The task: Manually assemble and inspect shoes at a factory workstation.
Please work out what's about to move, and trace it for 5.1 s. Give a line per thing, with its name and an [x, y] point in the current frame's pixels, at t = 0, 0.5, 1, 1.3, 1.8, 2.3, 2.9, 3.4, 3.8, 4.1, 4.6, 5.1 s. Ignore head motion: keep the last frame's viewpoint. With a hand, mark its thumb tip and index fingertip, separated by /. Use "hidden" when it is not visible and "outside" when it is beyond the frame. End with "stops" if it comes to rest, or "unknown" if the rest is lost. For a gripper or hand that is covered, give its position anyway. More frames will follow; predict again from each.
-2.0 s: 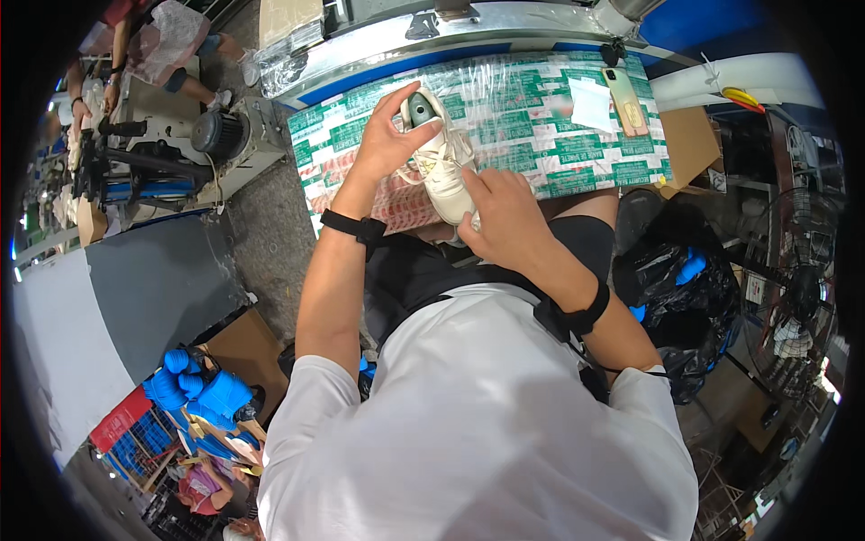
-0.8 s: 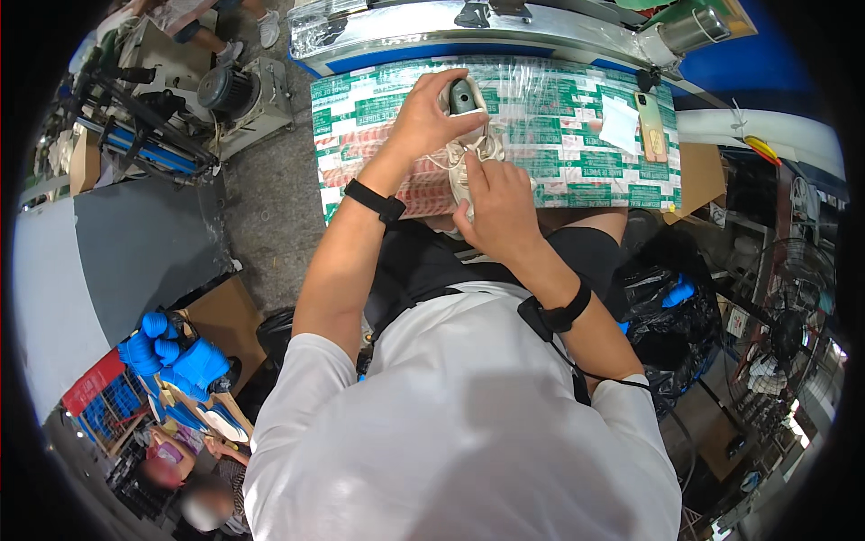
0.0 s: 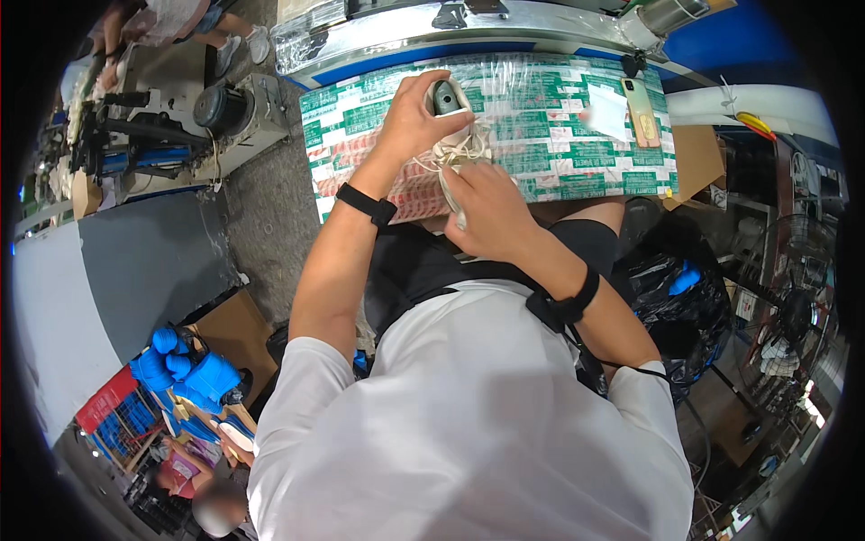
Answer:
white lace-up sneaker: [459, 149] [457, 148] [458, 149] [450, 143] [422, 123] outside outside outside hidden hidden hidden hidden
white lace-up sneaker: hidden hidden hidden hidden outside outside outside [442, 104] [452, 144] [454, 154] stops
small white-handled lace hook: [459, 218] [450, 222] [447, 222] [446, 223] [527, 171] [519, 180] [513, 176] [515, 172] [528, 168] [483, 183] [507, 186] [506, 177]
left hand: [469, 120]/[447, 75] [467, 123]/[446, 76] [470, 125]/[448, 78] [454, 122]/[437, 77] [418, 124]/[403, 113] outside outside [450, 137]/[411, 103] [431, 163]/[417, 152] [454, 117]/[447, 80] [462, 120]/[458, 86] [466, 121]/[463, 86]
right hand: [455, 213]/[446, 170] [445, 218]/[437, 172] [444, 209]/[444, 168] [437, 229]/[420, 188] [521, 166]/[532, 129] [517, 172]/[526, 134] [511, 172]/[519, 132] [511, 165]/[520, 126] [513, 167]/[525, 131] [473, 180]/[475, 134] [502, 182]/[501, 137] [500, 177]/[499, 137]

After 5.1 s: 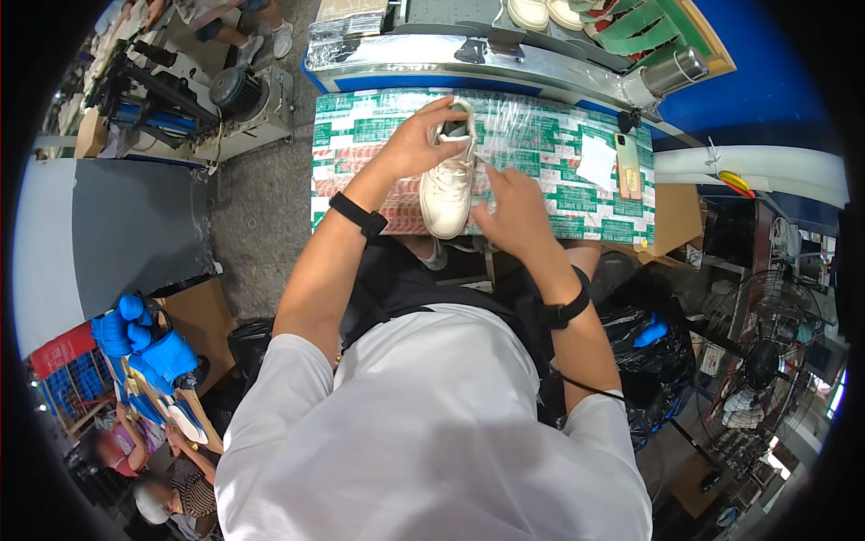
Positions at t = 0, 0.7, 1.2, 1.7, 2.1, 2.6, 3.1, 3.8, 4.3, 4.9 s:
white lace-up sneaker: [447, 173] [449, 176] [438, 171] [436, 169] [438, 170] [434, 173] [437, 173] [437, 173] [438, 173] [419, 164]
small white-handled lace hook: [491, 206] [493, 215] [520, 242] [445, 217] [471, 195] [438, 214] [447, 220] [457, 263] [474, 214] [492, 219]
left hand: [464, 148]/[466, 116] [460, 154]/[467, 138] [440, 152]/[436, 133] [417, 154]/[416, 157] [424, 160]/[422, 162] [445, 144]/[449, 105] [451, 145]/[453, 104] [448, 140]/[447, 107] [452, 148]/[445, 104] [399, 136]/[391, 95]
right hand: [485, 205]/[491, 168] [486, 216]/[493, 182] [508, 240]/[517, 204] [439, 209]/[441, 163] [457, 200]/[453, 167] [433, 210]/[437, 168] [438, 216]/[447, 171] [448, 259]/[446, 210] [462, 213]/[470, 174] [479, 216]/[496, 175]

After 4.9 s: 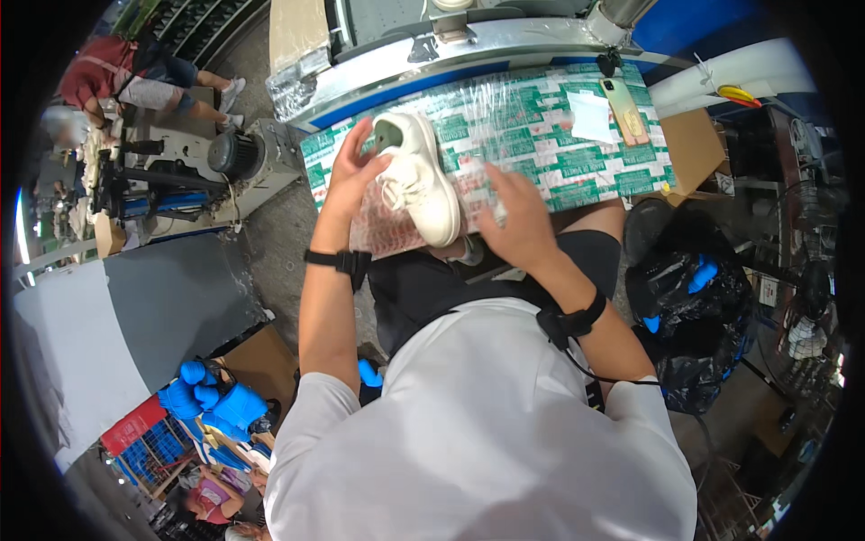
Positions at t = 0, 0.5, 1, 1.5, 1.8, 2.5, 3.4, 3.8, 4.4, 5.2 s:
white lace-up sneaker: [416, 176] [359, 114] [304, 29] [304, 29] [304, 29] [304, 29] [304, 29] hidden hidden hidden
white lace-up sneaker: outside outside outside outside [424, 92] [452, 174] [451, 162] [453, 171] stops
small white-handled lace hook: [499, 211] [512, 194] [507, 201] [506, 201] [503, 196] [514, 205] [448, 198] [485, 217] [513, 225] hidden
left hand: [388, 156]/[368, 119] [363, 127]/[312, 82] outside outside [422, 104]/[400, 94] [414, 180]/[421, 186] [456, 129]/[445, 105] [456, 127]/[440, 105] [439, 120]/[416, 111] [438, 122]/[413, 112]
right hand: [485, 212]/[490, 167] [508, 188]/[511, 149] [505, 194]/[507, 155] [503, 196]/[504, 157] [500, 191]/[502, 153] [504, 206]/[516, 167] [432, 211]/[429, 182] [470, 225]/[466, 185] [499, 220]/[496, 179] [480, 205]/[474, 163]

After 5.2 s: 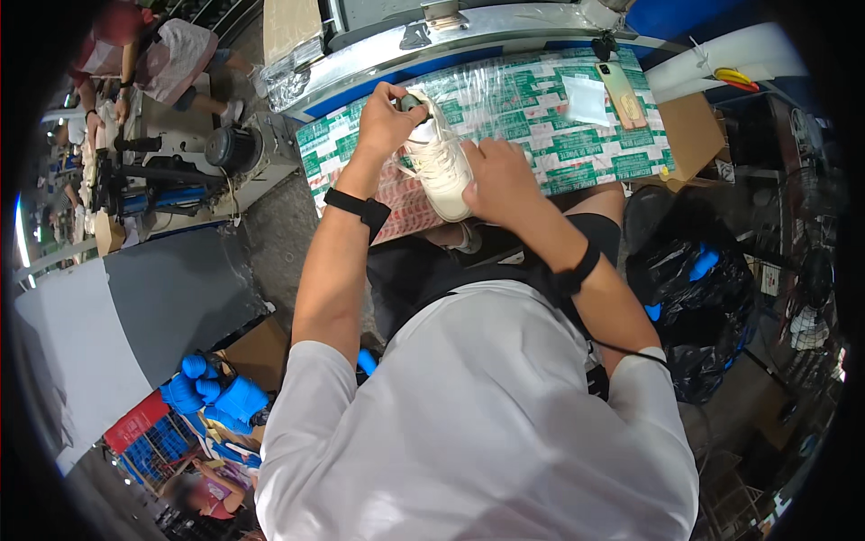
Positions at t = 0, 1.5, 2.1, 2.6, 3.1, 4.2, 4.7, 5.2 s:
white lace-up sneaker: [437, 157] [431, 162] [424, 158] [424, 159] [422, 158] [293, 14] [280, 2] [280, 2]
white lace-up sneaker: outside outside outside outside outside outside outside [367, 1]
small white-handled lace hook: hidden [468, 186] [443, 214] [435, 210] [474, 222] [509, 177] stops
left hand: [427, 107]/[402, 99] [417, 110]/[390, 108] [423, 112]/[394, 110] [423, 113]/[391, 111] [418, 119]/[387, 108] [286, 35]/[277, 14] outside [357, 3]/[360, 2]
right hand: [470, 188]/[463, 147] [465, 188]/[455, 150] [436, 210]/[421, 166] [433, 211]/[420, 168] [460, 222]/[444, 177] [508, 171]/[512, 132] stops

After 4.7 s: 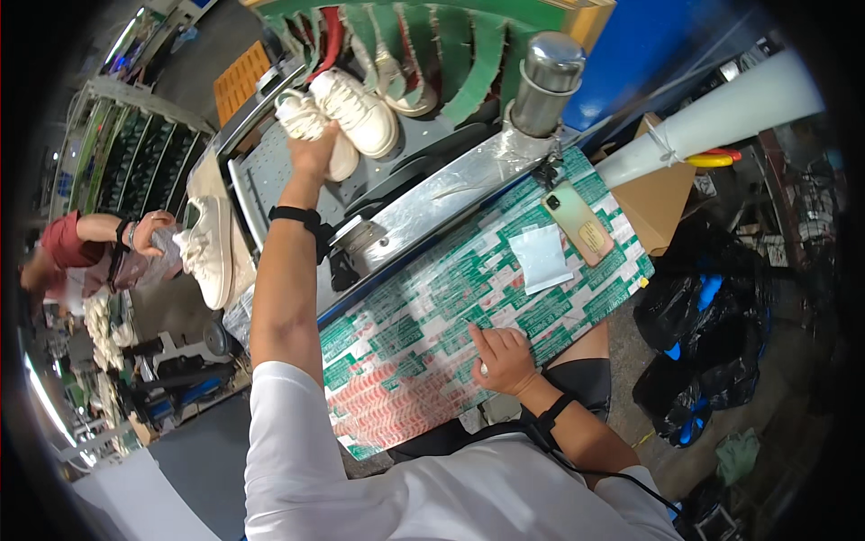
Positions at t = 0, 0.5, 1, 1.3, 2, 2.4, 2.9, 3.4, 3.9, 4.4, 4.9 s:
white lace-up sneaker: [315, 131] [290, 228] [412, 373] [414, 387] [417, 380] [416, 382] [407, 394] [418, 371] [421, 374] [420, 378] [415, 380]
small white-handled lace hook: [484, 368] [489, 367] [488, 348] [501, 355] [493, 390] [490, 396] [443, 419] [437, 410] [458, 401] [476, 384] [460, 397]
left hand: [333, 125]/[312, 126] [279, 250]/[285, 231] [423, 381]/[373, 371] [408, 379]/[390, 378] [419, 373]/[404, 371] [403, 366]/[397, 369] [359, 360]/[351, 332] [409, 345]/[388, 308] [425, 356]/[392, 306] [421, 355]/[396, 321] [405, 356]/[377, 328]
right hand: [484, 355]/[475, 323] [487, 357]/[480, 325] [482, 342]/[474, 310] [491, 357]/[489, 322] [481, 399]/[474, 367] [481, 404]/[471, 373] [436, 415]/[412, 389] [427, 422]/[410, 389] [446, 407]/[432, 373] [471, 382]/[462, 350] [451, 404]/[437, 371]

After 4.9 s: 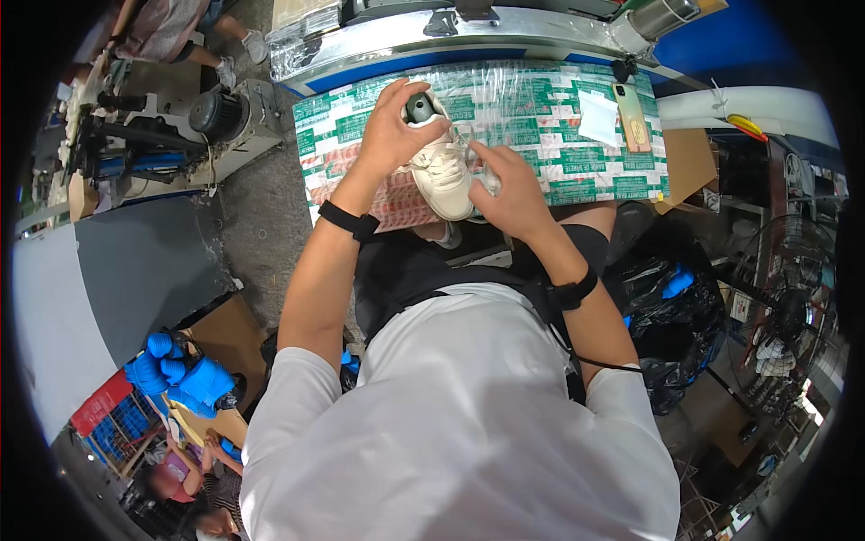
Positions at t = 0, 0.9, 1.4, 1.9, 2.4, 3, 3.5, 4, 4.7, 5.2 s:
white lace-up sneaker: [438, 157] [433, 159] [437, 159] [437, 160] [434, 161] [411, 151] [333, 85] outside stops
white lace-up sneaker: outside outside outside outside outside outside outside outside outside [439, 169]
small white-handled lace hook: [488, 181] [499, 179] [475, 185] [463, 217] [456, 230] [467, 217] [510, 175] [505, 185] hidden hidden
left hand: [443, 125]/[428, 88] [442, 125]/[424, 90] [443, 124]/[427, 92] [452, 124]/[429, 87] [449, 126]/[426, 88] [391, 131]/[375, 89] [339, 91]/[308, 74] outside outside [429, 189]/[394, 155]
right hand: [477, 185]/[476, 145] [486, 182]/[481, 144] [475, 180]/[471, 142] [454, 205]/[451, 157] [446, 228]/[443, 183] [452, 215]/[450, 164] [506, 169]/[516, 130] [502, 178]/[509, 138] [482, 174]/[495, 133] [478, 166]/[482, 131]

